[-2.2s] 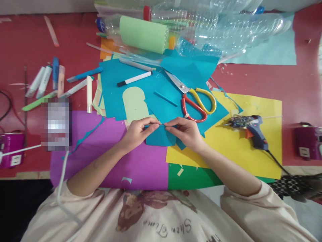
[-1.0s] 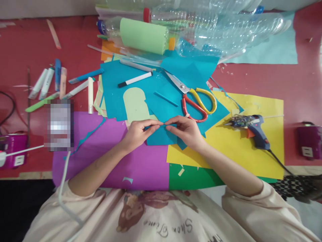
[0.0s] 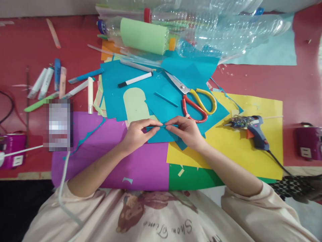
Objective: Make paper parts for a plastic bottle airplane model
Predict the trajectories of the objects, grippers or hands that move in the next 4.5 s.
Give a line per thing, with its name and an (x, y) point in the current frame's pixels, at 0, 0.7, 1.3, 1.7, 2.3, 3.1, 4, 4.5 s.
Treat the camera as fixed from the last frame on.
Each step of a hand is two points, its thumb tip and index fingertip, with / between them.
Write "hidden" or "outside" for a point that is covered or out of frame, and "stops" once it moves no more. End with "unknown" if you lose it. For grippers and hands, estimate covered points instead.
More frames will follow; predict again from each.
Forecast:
blue paper piece rolled into a tube: (163, 132) (163, 129) (164, 128) (164, 129) (166, 132) (168, 135) stops
left hand: (161, 127)/(163, 126) (160, 125)/(162, 125) (160, 127)/(163, 125) (162, 130)/(163, 127) (165, 137)/(162, 133) (169, 156)/(168, 117) (169, 151)/(171, 120) (168, 150)/(171, 122)
right hand: (165, 127)/(164, 127) (165, 125)/(166, 124) (164, 127)/(166, 127) (165, 126)/(167, 127) (164, 127)/(172, 136) (163, 132)/(165, 139) (161, 132)/(174, 141) (162, 130)/(176, 139)

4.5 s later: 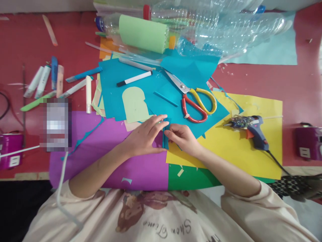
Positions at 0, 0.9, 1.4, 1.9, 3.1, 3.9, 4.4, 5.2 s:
dark blue hot glue gun: (252, 125) (252, 125) (252, 125) (252, 125) (252, 125) (252, 125) (252, 127) (267, 127)
left hand: (167, 150)/(171, 122) (169, 150)/(174, 123) (168, 158)/(170, 120) (166, 153)/(171, 124) (167, 131)/(160, 132) (165, 131)/(158, 129) stops
right hand: (162, 130)/(175, 139) (163, 134)/(178, 137) (162, 140)/(177, 139) (162, 134)/(170, 146) (158, 134)/(173, 141) (230, 125)/(228, 126) (242, 136)/(249, 133) (252, 130)/(253, 134)

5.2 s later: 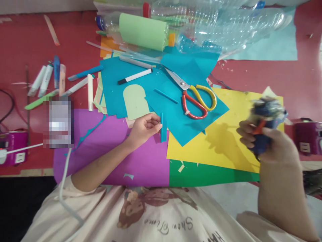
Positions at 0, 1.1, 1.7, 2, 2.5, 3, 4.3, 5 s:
blue paper piece rolled into a tube: (164, 128) (167, 131) (167, 130) (166, 130) (165, 128) (163, 126) (161, 122) (160, 121)
dark blue hot glue gun: (265, 120) (207, 125) (206, 129) (204, 134) (201, 140) (199, 143) (260, 117) (252, 112)
pale yellow paper scrap: (269, 93) (195, 108) (192, 126) (189, 121) (187, 126) (185, 129) (199, 119) (199, 119)
left hand: (165, 127)/(159, 124) (171, 131)/(162, 128) (171, 131)/(162, 126) (170, 130)/(161, 126) (165, 127)/(160, 125) (165, 125)/(158, 122) (161, 120)/(156, 119) (160, 120)/(154, 119)
right hand: (251, 124)/(252, 129) (194, 134)/(199, 139) (193, 138)/(200, 143) (191, 143)/(200, 148) (191, 147)/(200, 153) (190, 151)/(195, 153) (256, 121)/(259, 126) (189, 123)/(188, 122)

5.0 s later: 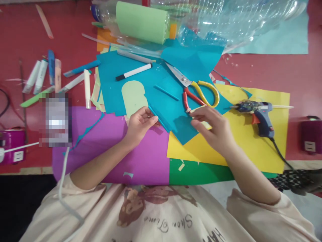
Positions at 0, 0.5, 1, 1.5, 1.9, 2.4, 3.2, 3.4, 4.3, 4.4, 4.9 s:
left hand: (160, 118)/(153, 117) (161, 114)/(152, 114) (163, 120)/(154, 119) (161, 121)/(158, 120) (160, 121)/(158, 121) (161, 122)/(158, 122) (163, 121)/(161, 115) (162, 121)/(163, 117) (160, 120)/(155, 102) (159, 120)/(155, 104) (159, 122)/(160, 115)
right hand: (190, 121)/(189, 120) (161, 121)/(166, 119) (166, 121)/(168, 120) (165, 120)/(167, 121) stops

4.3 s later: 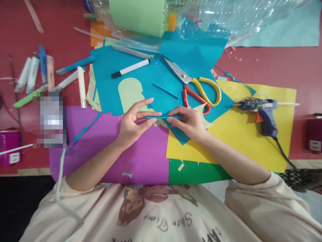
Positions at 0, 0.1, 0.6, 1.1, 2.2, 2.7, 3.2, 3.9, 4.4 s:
blue paper piece rolled into a tube: (164, 118) (163, 118) (162, 120) (163, 117) (162, 121) (162, 118) (160, 111) (161, 114) (161, 122)
left hand: (158, 120)/(153, 101) (158, 120)/(154, 102) (158, 122)/(159, 114) (156, 118)/(157, 117) (161, 122)/(161, 120) (158, 119)/(158, 119) (150, 112)/(149, 113) (151, 115)/(152, 116) (151, 123)/(161, 123)
right hand: (164, 119)/(165, 120) (164, 119)/(165, 120) (163, 121)/(164, 122) (168, 122)/(162, 119) (166, 122)/(161, 121) (166, 118)/(166, 120) (171, 113)/(171, 112) (170, 116)/(168, 116) (165, 123)/(162, 124)

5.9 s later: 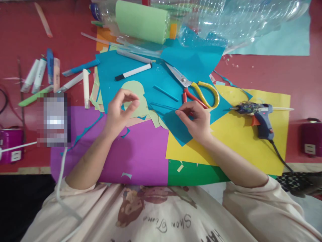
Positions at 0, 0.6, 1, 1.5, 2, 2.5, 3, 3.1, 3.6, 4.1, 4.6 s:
blue paper piece rolled into a tube: (167, 108) (165, 102) stops
dark blue hot glue gun: (259, 113) (259, 113) (259, 113) (259, 113) (259, 113) (259, 113) (259, 113) (259, 113) (259, 113) (258, 113) (273, 112)
light green rounded paper cutout: (135, 98) (135, 98) (135, 99) (134, 97) (141, 104) (162, 112) (159, 132) (160, 130) (160, 136) (167, 129) (165, 130)
left hand: (140, 101)/(135, 100) (139, 106)/(132, 93) (140, 105)/(134, 90) (139, 105)/(135, 88) (144, 107)/(136, 87) (111, 95)/(143, 108) (158, 123)/(157, 125) (159, 125)/(155, 128) (168, 132)/(169, 133) (173, 124)/(174, 124) (170, 122)/(171, 124)
right hand: (175, 111)/(178, 113) (173, 113)/(165, 111) (172, 115)/(165, 112) (172, 115)/(166, 113) (164, 131)/(157, 129) (175, 115)/(176, 114) (166, 125)/(163, 118) (168, 121)/(167, 116) (167, 125)/(175, 131) (250, 121)/(260, 121) (269, 109)/(274, 118)

